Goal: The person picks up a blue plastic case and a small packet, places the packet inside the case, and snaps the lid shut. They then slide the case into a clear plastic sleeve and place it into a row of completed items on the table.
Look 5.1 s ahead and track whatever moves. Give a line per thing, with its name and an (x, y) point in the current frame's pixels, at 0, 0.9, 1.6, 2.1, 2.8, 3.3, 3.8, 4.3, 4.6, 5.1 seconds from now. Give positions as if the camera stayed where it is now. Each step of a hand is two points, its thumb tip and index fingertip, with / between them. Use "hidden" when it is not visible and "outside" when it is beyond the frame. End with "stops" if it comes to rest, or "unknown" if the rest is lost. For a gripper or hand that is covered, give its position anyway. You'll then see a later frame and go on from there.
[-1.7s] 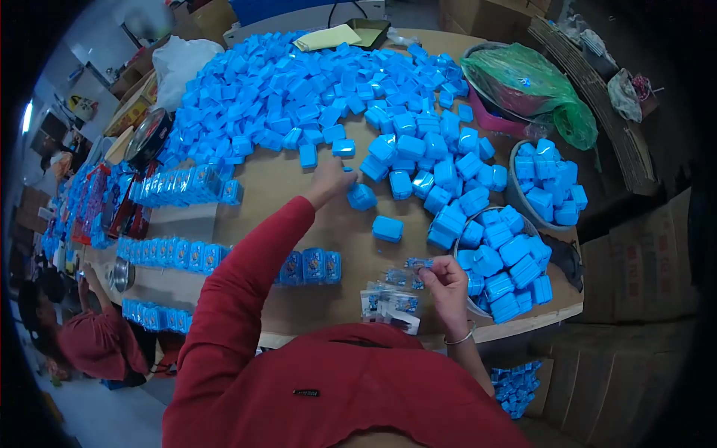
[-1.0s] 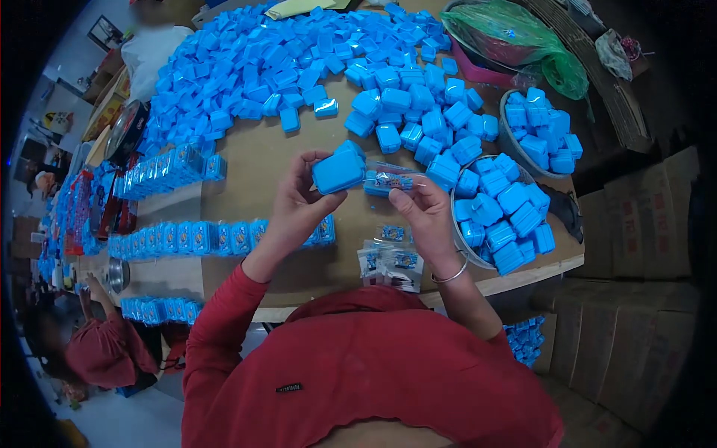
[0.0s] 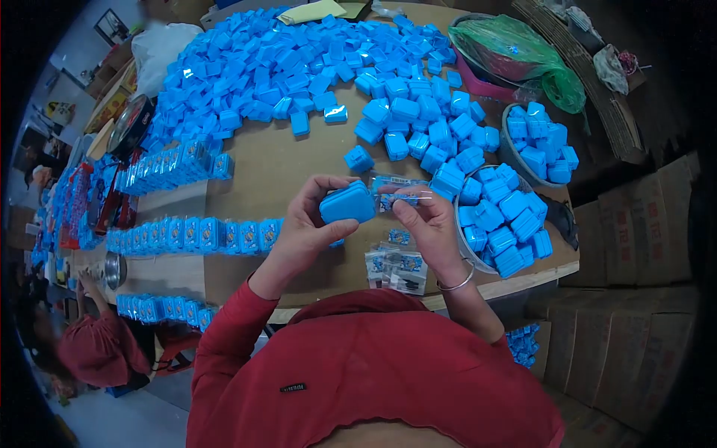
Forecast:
blue plastic case: (347, 205) (352, 212) (351, 218) (354, 217) (361, 217) (371, 217) (271, 193) (233, 160) stops
clear printed plastic sleeve: (400, 196) (396, 200) (393, 196) (389, 202) (367, 200) (373, 211) (270, 192) (233, 160) stops
left hand: (358, 225)/(347, 184) (365, 239)/(354, 179) (371, 244)/(363, 183) (375, 244)/(359, 175) (360, 200)/(370, 182) (371, 234)/(368, 209) (265, 226)/(240, 200) (180, 288)/(152, 286) (214, 287)/(187, 283) (211, 272)/(187, 263)
right hand: (397, 206)/(390, 197) (391, 220)/(392, 208) (399, 208)/(396, 180) (397, 219)/(396, 209) (357, 242)/(380, 164) (369, 245)/(390, 158) (280, 215)/(244, 158) (235, 175)/(225, 143) (277, 102)/(274, 94) (322, 72)/(320, 53)

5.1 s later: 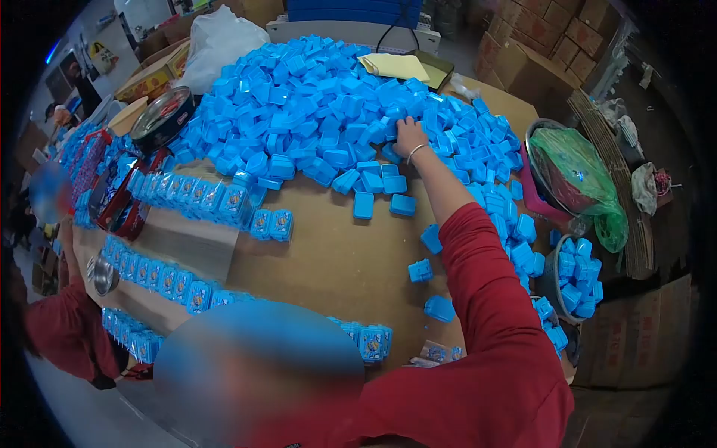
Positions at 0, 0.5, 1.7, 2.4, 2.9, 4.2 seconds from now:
blue plastic case: hidden hidden hidden hidden (400, 221) (444, 273)
clear printed plastic sleeve: hidden hidden (475, 331) (454, 333) (487, 333) (512, 339)
left hand: (246, 368)/(220, 356) (277, 369)/(248, 365) (469, 325)/(448, 328) (364, 152)/(374, 141) (400, 236)/(394, 210) (462, 289)/(454, 267)
right hand: (396, 147)/(400, 123) (459, 215)/(461, 204) (487, 333)/(488, 334) (464, 338)/(465, 334) (500, 335)/(502, 330) (518, 352)/(522, 345)

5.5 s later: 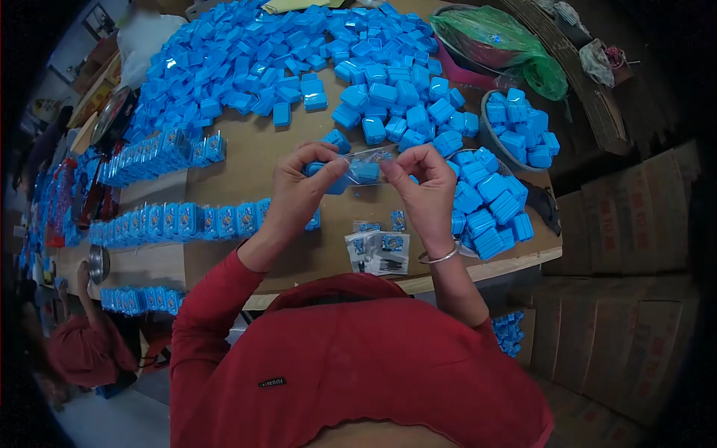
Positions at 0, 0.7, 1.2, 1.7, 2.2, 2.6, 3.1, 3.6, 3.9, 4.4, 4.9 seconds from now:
blue plastic case: (326, 177) (324, 164) (338, 176) (342, 171) (344, 168) (343, 168) (257, 160) (228, 148) stops
clear printed plastic sleeve: (367, 165) (377, 177) (383, 171) (365, 163) (354, 160) (345, 165) (257, 159) (228, 148) stops
blue plastic case: hidden hidden hidden hidden hidden hidden hidden hidden hidden (279, 65) (393, 172)
left hand: (342, 166)/(341, 167) (320, 157)/(328, 142) (337, 176)/(341, 151) (344, 181)/(331, 141) (350, 177)/(332, 143) (338, 187)/(321, 150) (254, 185)/(231, 164) (151, 254)/(129, 248) (141, 252)/(116, 249) (226, 106)/(227, 102) (246, 65)/(248, 51)
right hand: (385, 164)/(393, 164) (377, 195)/(378, 182) (388, 178)/(382, 172) (345, 196)/(397, 126) (336, 198)/(389, 120) (324, 197)/(375, 116) (257, 186)/(244, 122) (227, 158)/(221, 127) (257, 72)/(247, 68) (286, 71)/(277, 57) (409, 190)/(393, 165)

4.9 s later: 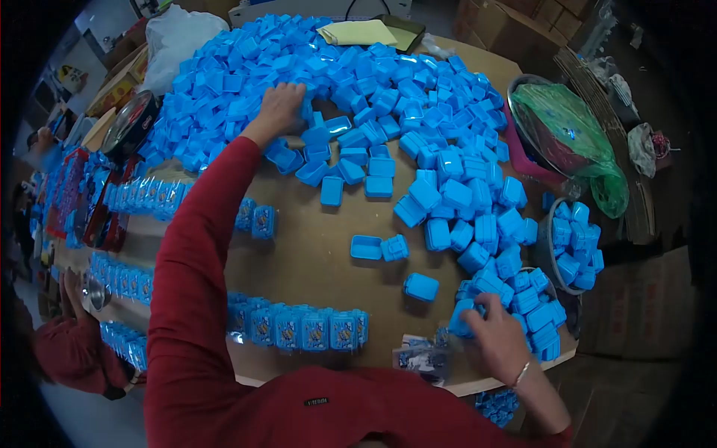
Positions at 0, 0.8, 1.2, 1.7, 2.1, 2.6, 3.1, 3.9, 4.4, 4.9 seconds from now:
blue plastic case: (464, 318) (393, 377) (393, 377) (392, 378) (392, 378) (392, 378) (388, 381) (402, 384) (408, 391) (413, 394)
clear printed plastic sleeve: hidden (414, 360) (431, 366) (445, 344) (468, 336) (443, 352) (432, 370) (437, 379) (442, 389) (433, 387)
left hand: (295, 113)/(301, 95) (390, 382)/(391, 364) (418, 379)/(427, 361) (438, 362)/(431, 362) (448, 351)/(451, 328) (436, 370)/(429, 363) (394, 391)/(390, 371) (410, 398)/(405, 375) (416, 410)/(418, 374) (425, 413)/(423, 363)
right hand: (475, 341)/(468, 318) (428, 356)/(436, 352) (445, 352)/(446, 350) (457, 344)/(458, 345) (479, 345)/(481, 341) (446, 368)/(449, 359) (432, 384)/(432, 375) (437, 395)/(433, 381) (438, 405)/(439, 392) (433, 406)/(448, 382)

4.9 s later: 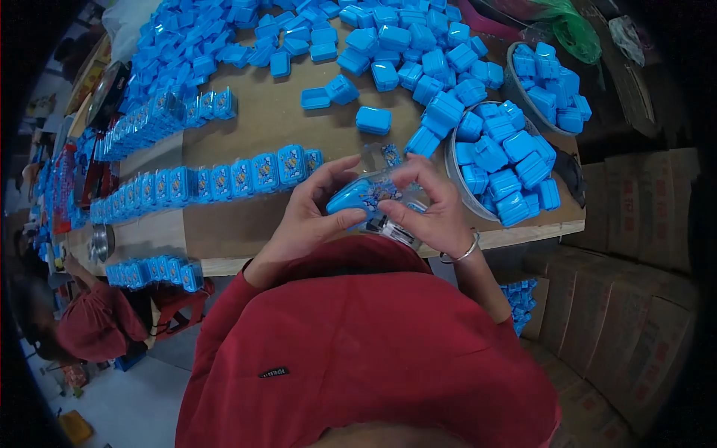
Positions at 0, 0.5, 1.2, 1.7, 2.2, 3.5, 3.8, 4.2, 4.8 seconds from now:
blue plastic case: (354, 200) (365, 175) (246, 104) (243, 95) stops
clear printed plastic sleeve: (379, 192) (370, 173) (246, 103) (243, 95) stops
clear printed plastic sleeve: hidden hidden hidden hidden (403, 177) (387, 156) (396, 151) (404, 165) (410, 139)
left hand: (366, 217)/(357, 159) (367, 188)/(367, 162) (193, 200)/(176, 172) (155, 237)/(139, 231) (322, 157)/(324, 123) (373, 160)/(372, 166) (374, 157)/(361, 162) (390, 159)/(386, 165) (394, 133)/(394, 121)
right hand: (383, 218)/(391, 177) (367, 204)/(397, 118) (254, 123)/(230, 72) (249, 87)/(239, 53) (411, 196)/(419, 190) (396, 168)/(396, 167) (406, 161)/(416, 166) (412, 157)/(419, 159) (416, 141)/(417, 139)

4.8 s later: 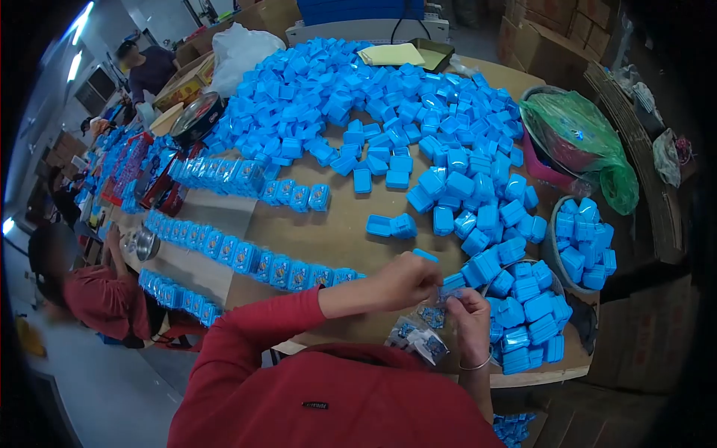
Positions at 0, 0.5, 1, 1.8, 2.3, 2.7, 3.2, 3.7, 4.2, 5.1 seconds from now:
blue plastic case: (403, 226) (421, 226) (411, 256) (394, 284) (395, 293) (397, 292) (399, 301) (393, 306) (394, 310) (265, 191)
clear printed plastic sleeve: (445, 296) (472, 276) (446, 274) (434, 288) (423, 290) (416, 284) (418, 286) (405, 283) (401, 299) (269, 188)
left hand: (433, 292)/(436, 281) (419, 241)/(425, 213) (412, 273)/(414, 236) (388, 300)/(398, 263) (391, 317)/(402, 264) (398, 303)/(405, 264) (397, 311)/(398, 268) (400, 301)/(403, 266) (388, 321)/(402, 292) (206, 290)/(190, 271)
right hand: (449, 299)/(450, 297) (467, 286)/(471, 282) (439, 289)/(442, 275) (429, 304)/(428, 294) (419, 299)/(432, 280) (380, 314)/(433, 257) (387, 324)/(430, 266) (391, 319)/(429, 259) (394, 325)/(429, 263) (275, 203)/(267, 169)

